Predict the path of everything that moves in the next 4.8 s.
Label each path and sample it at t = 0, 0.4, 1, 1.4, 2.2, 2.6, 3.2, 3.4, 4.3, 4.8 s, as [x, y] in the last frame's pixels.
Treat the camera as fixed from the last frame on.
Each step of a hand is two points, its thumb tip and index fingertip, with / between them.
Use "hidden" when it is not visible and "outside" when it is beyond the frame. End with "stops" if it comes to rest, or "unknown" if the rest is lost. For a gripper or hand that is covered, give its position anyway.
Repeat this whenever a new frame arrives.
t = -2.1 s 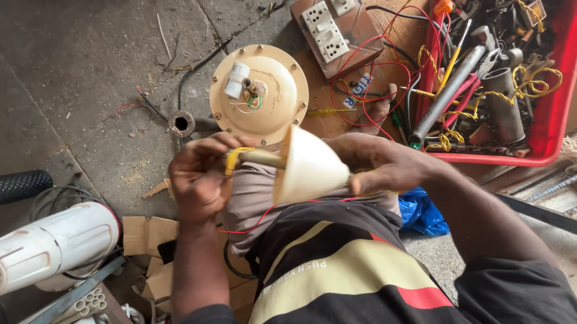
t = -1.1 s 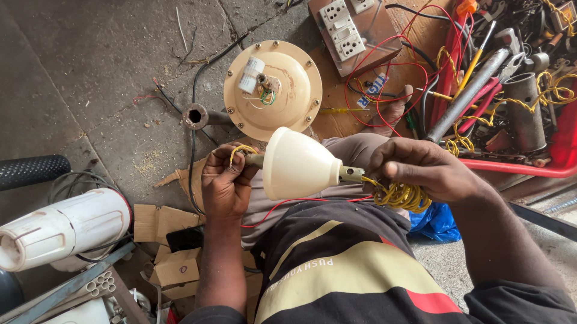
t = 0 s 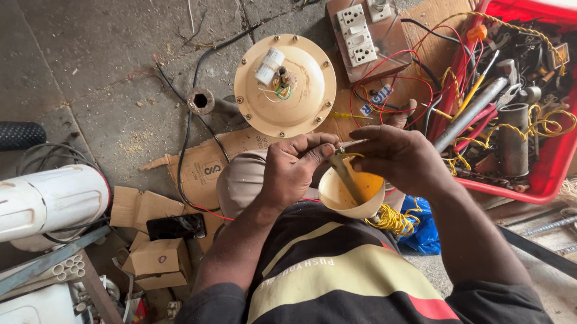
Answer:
metal fan downrod with cream canopy and coiled yellow wire: [352, 189] [356, 187] [371, 191] [381, 192] [379, 194] [377, 195] [371, 198] [364, 200] [349, 209] [345, 193]
left hand: [330, 149]/[336, 141] [334, 146]/[338, 137] [350, 148]/[352, 144] [357, 150]/[363, 146] [354, 149]/[356, 148] [350, 152]/[352, 147] [341, 155]/[349, 151] [320, 161]/[327, 159] [298, 174]/[303, 175] [292, 168]/[295, 177]
right hand: [360, 163]/[352, 140] [353, 155]/[353, 140] [370, 157]/[366, 152] [382, 144]/[375, 147] [379, 154]/[375, 146] [378, 154]/[374, 146] [371, 188]/[368, 173] [366, 180]/[362, 174] [321, 179]/[318, 166] [398, 198]/[393, 186]

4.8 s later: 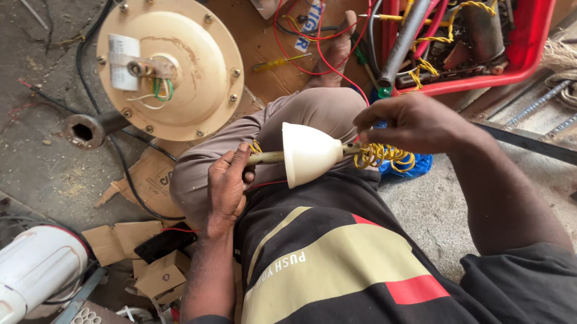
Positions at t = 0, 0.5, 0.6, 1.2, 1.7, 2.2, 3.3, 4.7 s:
metal fan downrod with cream canopy and coiled yellow wire: [309, 154] [326, 146] [328, 143] [310, 94] outside outside outside outside
left hand: [243, 147]/[252, 154] [280, 163]/[272, 165] [279, 153]/[273, 166] [291, 96]/[300, 114] [280, 80]/[289, 99] [195, 76]/[134, 56] [196, 46]/[127, 19] [200, 31]/[144, 24]
right hand: [365, 141]/[358, 126] [373, 132]/[361, 115] [375, 125]/[363, 106] [323, 114]/[302, 137] [326, 74]/[305, 49] outside [178, 25]/[167, 16] outside

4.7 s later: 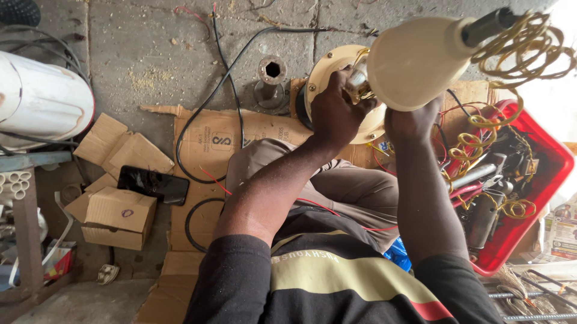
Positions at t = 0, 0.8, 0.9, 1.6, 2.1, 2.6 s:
metal fan downrod with cream canopy and coiled yellow wire: [417, 63] [414, 59] [417, 59] [437, 68] [437, 76] [433, 81]
left hand: [377, 101]/[353, 72] [377, 94]/[354, 59] [375, 98]/[354, 63] [346, 79]/[341, 62] [365, 87]/[359, 77] [371, 84]/[366, 78]
right hand: [399, 81]/[408, 63] [395, 77]/[399, 67] [395, 79]/[400, 67] [425, 76]/[426, 79] [431, 73]/[432, 78] [431, 75]/[429, 83]

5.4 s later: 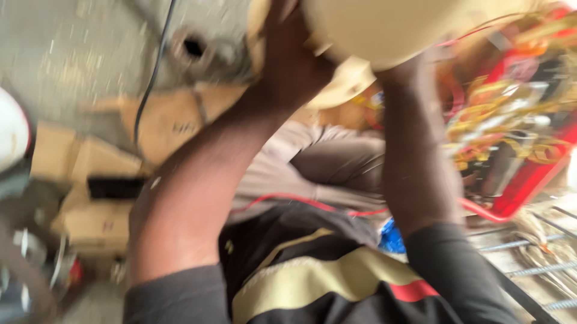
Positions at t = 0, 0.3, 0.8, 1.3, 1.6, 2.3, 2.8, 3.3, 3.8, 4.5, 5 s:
metal fan downrod with cream canopy and coiled yellow wire: hidden [319, 35] [291, 25] [272, 23] [276, 23] [263, 8] [255, 20] [285, 9] outside outside [330, 15]

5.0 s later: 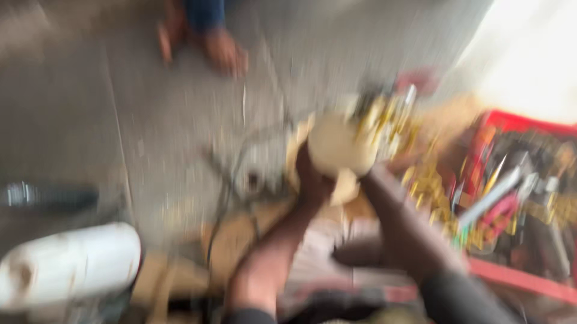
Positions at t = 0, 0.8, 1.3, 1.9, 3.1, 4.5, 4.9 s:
metal fan downrod with cream canopy and coiled yellow wire: [341, 144] [332, 155] [340, 144] [342, 149] [319, 144] [316, 142] [309, 139]
pliers with pinkish-red handles: [500, 209] [500, 209] [500, 209] [500, 209] [521, 236] [491, 207] [367, 196]
left hand: [339, 159]/[320, 137] [332, 178]/[325, 155] [336, 171]/[335, 158] [333, 170]/[336, 147] [307, 174]/[304, 153] [317, 170]/[311, 151] [315, 173]/[308, 154]
right hand: [320, 120]/[318, 124] [325, 161]/[321, 164] [390, 190]/[390, 178] [352, 229]/[343, 221] [518, 251]/[517, 253] [478, 234]/[484, 224] [377, 236]/[375, 195]

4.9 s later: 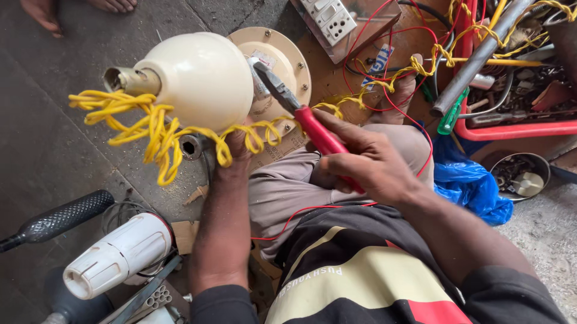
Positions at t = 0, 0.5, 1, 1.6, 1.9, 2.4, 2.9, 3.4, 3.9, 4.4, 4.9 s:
metal fan downrod with cream canopy and coiled yellow wire: [198, 81] [197, 82] [198, 79] [203, 79] [213, 74] [213, 74] [213, 74] [213, 74] [213, 74] [212, 74] [201, 74]
pliers with pinkish-red handles: [307, 117] [293, 119] [287, 119] [401, 89] hidden hidden hidden [495, 104] stops
left hand: [254, 104]/[236, 85] [257, 100]/[238, 84] [258, 96]/[240, 81] [233, 108]/[215, 93] [229, 181]/[229, 178] [258, 131]/[248, 139] [256, 133]/[251, 138] [284, 187]/[284, 181] [245, 123]/[231, 114] [239, 105]/[230, 88] [257, 106]/[244, 87]
right hand: [328, 163]/[321, 109] [311, 162]/[307, 110] [307, 161]/[301, 106] [410, 130]/[405, 96] [520, 101]/[523, 97] [557, 103]/[562, 93] [458, 128]/[456, 109] [284, 194]/[274, 187] [300, 138]/[294, 138] [321, 134]/[317, 134] [320, 137]/[319, 132]

